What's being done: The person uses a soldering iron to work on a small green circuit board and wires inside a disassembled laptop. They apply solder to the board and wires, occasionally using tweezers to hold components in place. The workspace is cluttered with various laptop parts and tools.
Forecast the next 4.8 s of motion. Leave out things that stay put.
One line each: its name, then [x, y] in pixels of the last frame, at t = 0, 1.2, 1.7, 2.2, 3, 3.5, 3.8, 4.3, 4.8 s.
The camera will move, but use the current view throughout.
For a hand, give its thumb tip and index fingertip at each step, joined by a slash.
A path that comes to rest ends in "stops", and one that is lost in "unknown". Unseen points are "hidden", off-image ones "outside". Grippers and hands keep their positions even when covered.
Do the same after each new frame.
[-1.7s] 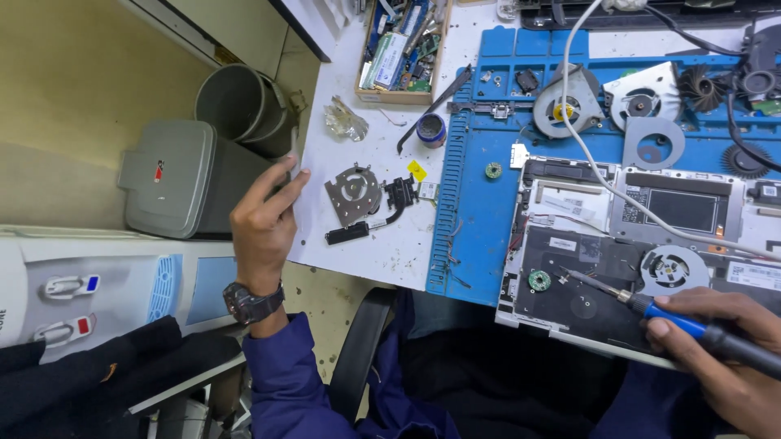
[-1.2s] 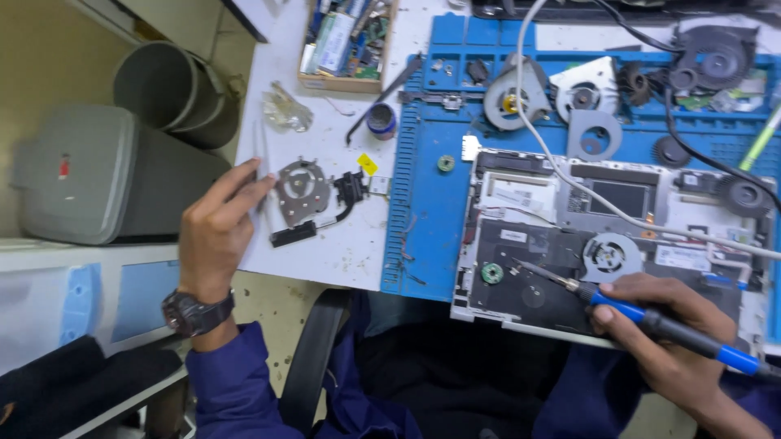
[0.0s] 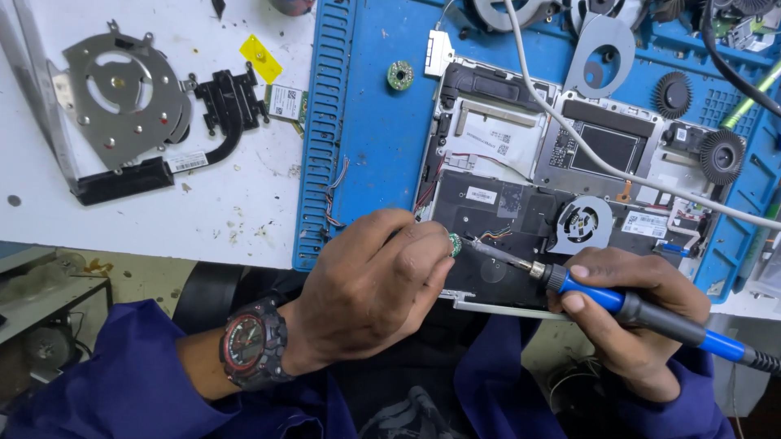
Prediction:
blue and black soldering iron: [616, 302] [604, 307] [605, 309] [606, 309] [618, 299] [655, 300] [653, 301] [654, 304] [658, 305]
small round green circuit board: [451, 245] [450, 245] [449, 244] [449, 243] [449, 243] [463, 289] [470, 319] [472, 334] [466, 309]
left hand: [447, 249]/[440, 246] [440, 250]/[434, 241] [437, 246]/[431, 240] [439, 248]/[429, 241] [439, 248]/[432, 239] [465, 306]/[441, 306] [475, 340]/[415, 359] [479, 358]/[421, 372] [471, 327]/[427, 332]
right hand: [565, 292]/[578, 270] [555, 293]/[562, 270] [555, 292]/[568, 274] [556, 294]/[567, 278] [573, 284]/[592, 268] [604, 284]/[621, 269] [603, 290]/[618, 269] [603, 291]/[620, 271] [610, 293]/[625, 272]

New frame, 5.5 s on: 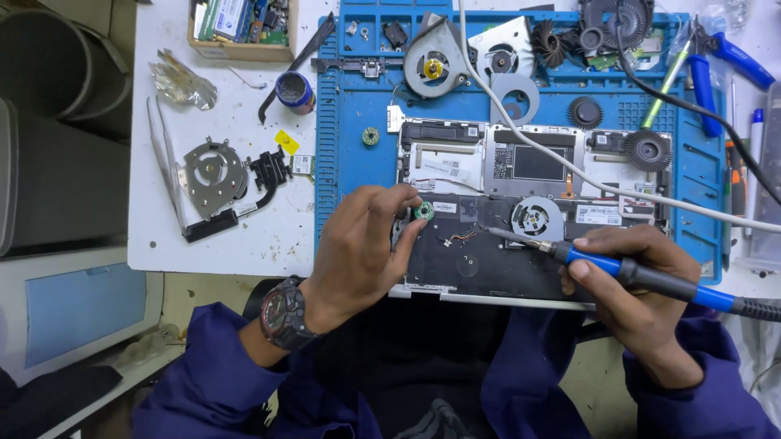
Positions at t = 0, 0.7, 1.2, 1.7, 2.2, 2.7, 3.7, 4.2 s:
blue and black soldering iron: [614, 268] [624, 272] [639, 267] [633, 263] [636, 262] [593, 274] [484, 260] [483, 261]
small round green circuit board: [423, 211] [358, 156] stops
thin multicolored wire bundle: [338, 218] [338, 218] [338, 218] [338, 218] [339, 220] [341, 222] [368, 239] [363, 241]
left hand: [421, 220]/[412, 196] [355, 166]/[339, 131] [441, 247]/[436, 238] [437, 238]/[438, 253] [389, 230]/[408, 222] [325, 217]/[332, 201] [351, 241]/[349, 235] [347, 234]/[339, 237]
right hand: [572, 260]/[584, 248] [581, 264]/[591, 252] [599, 255]/[607, 244] [596, 253]/[607, 244] [598, 252]/[610, 244] [560, 267]/[570, 253] [459, 272]/[455, 236] [458, 271]/[455, 238]

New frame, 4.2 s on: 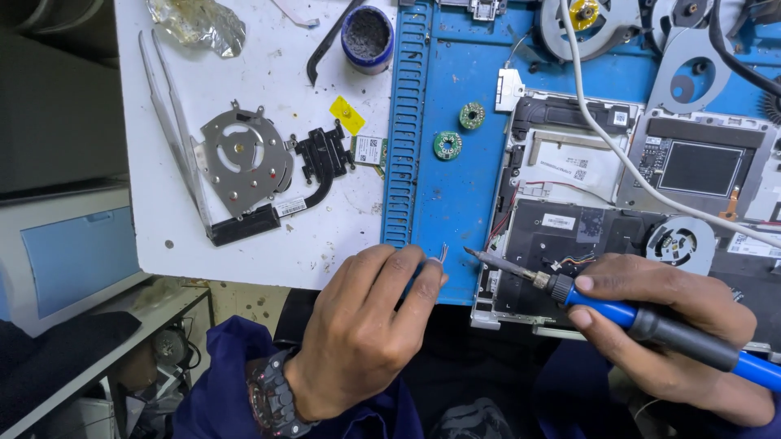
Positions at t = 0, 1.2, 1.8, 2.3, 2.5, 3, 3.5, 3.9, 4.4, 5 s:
blue and black soldering iron: [627, 317] [638, 322] [703, 379] outside [750, 369] [698, 353] [693, 353] [690, 351] [684, 345] [677, 337]
thin multicolored wire bundle: [442, 255] [436, 282] [444, 275] [436, 260] [438, 257] [441, 255] [432, 251] [461, 260] [457, 248] [456, 248]
left hand: [441, 266]/[430, 270] [436, 289]/[441, 272] [422, 287]/[433, 293] [450, 290]/[448, 283] [439, 277]/[440, 271] [436, 275]/[441, 267] [436, 273]/[454, 269] [433, 279]/[455, 274] [468, 286]/[472, 281] [466, 282]/[450, 290]
right hand: [579, 318]/[585, 278] [592, 318]/[605, 281] [647, 376]/[642, 335] [755, 375]/[764, 335] [711, 369]/[690, 316] [684, 361]/[660, 316] [676, 363]/[655, 309] [678, 356]/[657, 311] [667, 352]/[651, 305] [652, 339]/[626, 291]

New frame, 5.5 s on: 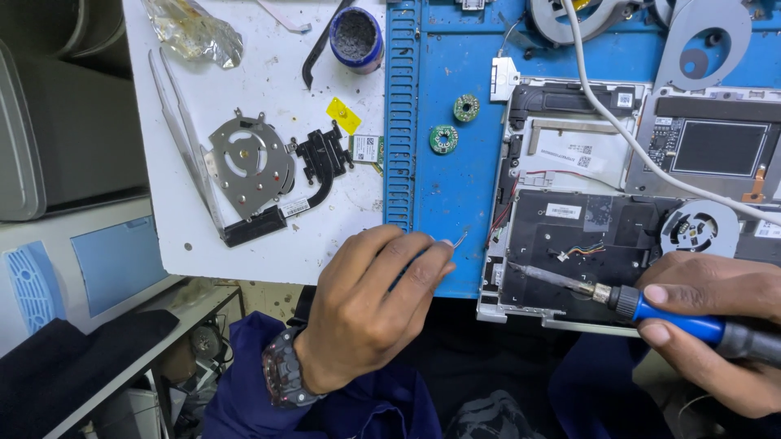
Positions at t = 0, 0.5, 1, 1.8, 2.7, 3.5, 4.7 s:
blue and black soldering iron: [683, 320] [680, 320] [678, 322] [678, 323] [648, 348] [607, 351] [608, 359]
left hand: [454, 263]/[445, 250] [455, 252]/[456, 241] [454, 255]/[454, 251] [462, 263]/[459, 261] [453, 254]/[454, 248] [447, 253]/[442, 252] [446, 252]/[436, 257]
right hand: [654, 320]/[632, 276] [643, 324]/[631, 285] [643, 329]/[623, 279] [639, 330]/[628, 285] [594, 333]/[588, 306] [553, 337]/[552, 311] [552, 332]/[551, 316]

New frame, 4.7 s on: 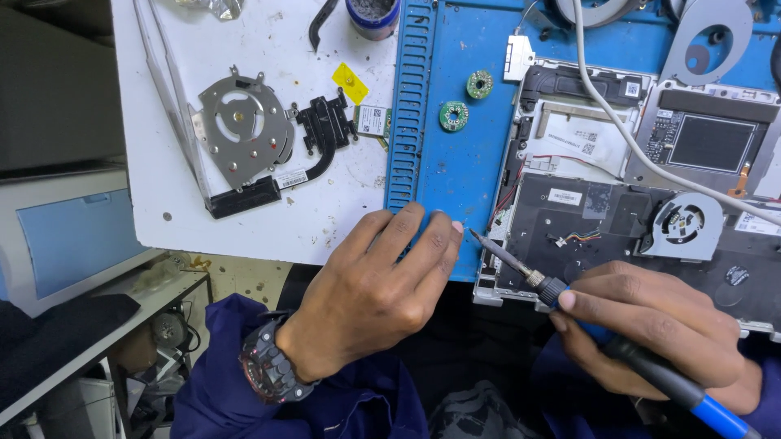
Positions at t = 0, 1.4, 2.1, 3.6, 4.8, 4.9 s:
blue and black soldering iron: [610, 340] [598, 334] [599, 331] [595, 326] stops
right hand: [553, 315]/[555, 298] [543, 309]/[544, 294] [544, 305]/[547, 288] stops

